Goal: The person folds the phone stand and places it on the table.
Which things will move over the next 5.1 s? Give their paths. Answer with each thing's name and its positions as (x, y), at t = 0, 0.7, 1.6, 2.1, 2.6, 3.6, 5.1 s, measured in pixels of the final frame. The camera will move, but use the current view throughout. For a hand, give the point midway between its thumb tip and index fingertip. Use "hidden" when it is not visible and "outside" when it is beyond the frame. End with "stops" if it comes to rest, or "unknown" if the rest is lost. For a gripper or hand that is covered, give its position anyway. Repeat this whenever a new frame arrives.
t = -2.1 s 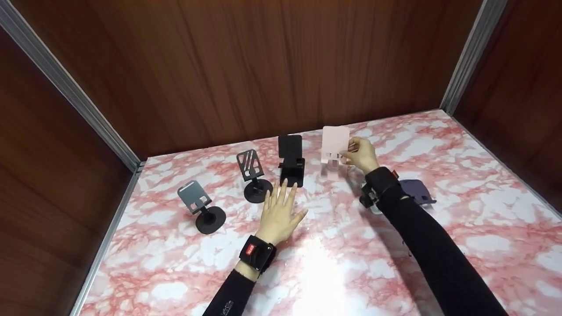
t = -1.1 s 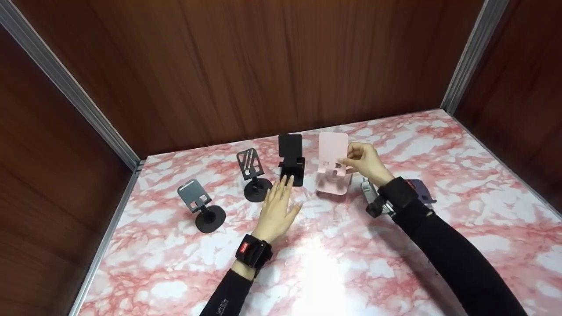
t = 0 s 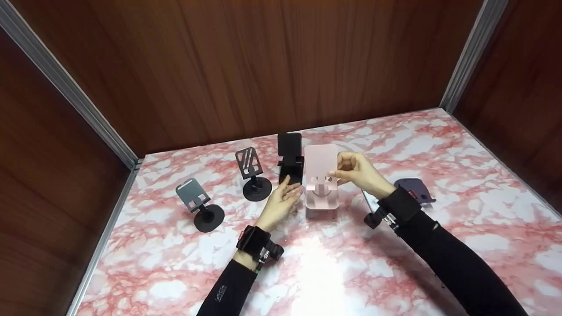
pink phone stand: (321, 175) (315, 181) (314, 182) (317, 184) (318, 182) (316, 184) (320, 187)
left hand: (298, 182) (304, 189) (310, 197) stops
right hand: (336, 171) (329, 176) (327, 177) (326, 174) (323, 173) (323, 170) (325, 181)

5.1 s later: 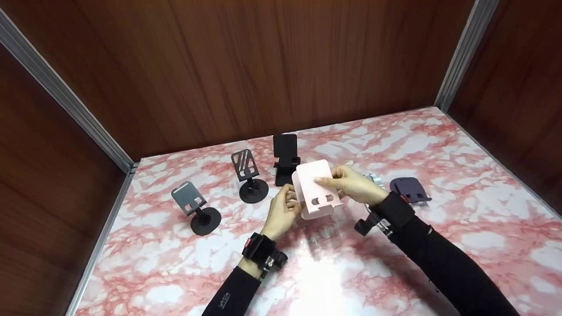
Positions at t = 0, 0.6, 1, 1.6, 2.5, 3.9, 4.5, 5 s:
left hand: (304, 198) (305, 194) (305, 195) (307, 194) (307, 192) (313, 189) (313, 191) (313, 193)

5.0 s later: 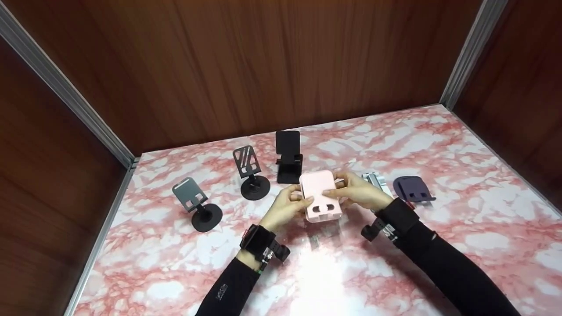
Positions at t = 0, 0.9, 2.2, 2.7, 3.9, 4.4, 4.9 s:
pink phone stand: (321, 196) (335, 195) (342, 201) (338, 207) stops
left hand: (316, 191) (297, 184) (282, 190) (286, 187) (285, 147) stops
right hand: (328, 184) (338, 183) (352, 182) (346, 180) (334, 181) stops

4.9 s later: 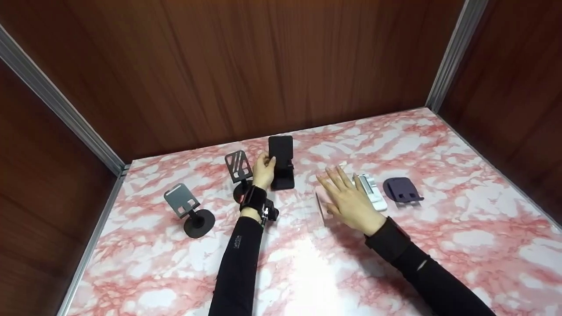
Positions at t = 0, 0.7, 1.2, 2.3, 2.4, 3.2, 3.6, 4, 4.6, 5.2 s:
black rectangular-base phone stand: (282, 162) (283, 157) (290, 160) (304, 174) (305, 174) (308, 173) (306, 175) (308, 174) (308, 175) (311, 178)
left hand: (280, 154) (279, 150) (285, 150) (300, 166) stops

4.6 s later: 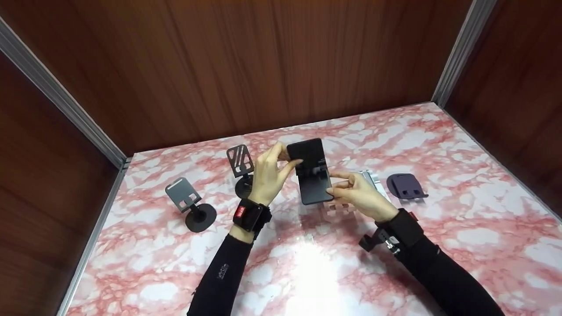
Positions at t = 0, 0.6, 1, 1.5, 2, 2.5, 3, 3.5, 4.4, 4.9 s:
left hand: (300, 156) (301, 158) (301, 166) (307, 171) (305, 171) (300, 166) (304, 173) (304, 178) (306, 184) (304, 184)

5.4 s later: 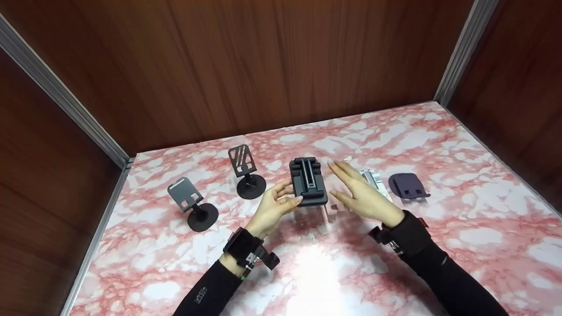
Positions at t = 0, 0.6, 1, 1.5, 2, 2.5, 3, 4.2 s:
black rectangular-base phone stand: (308, 182) (305, 198) (305, 201) stops
left hand: (302, 186) (303, 198) (303, 200) (295, 196) (293, 184) (271, 171) (251, 155) (241, 155)

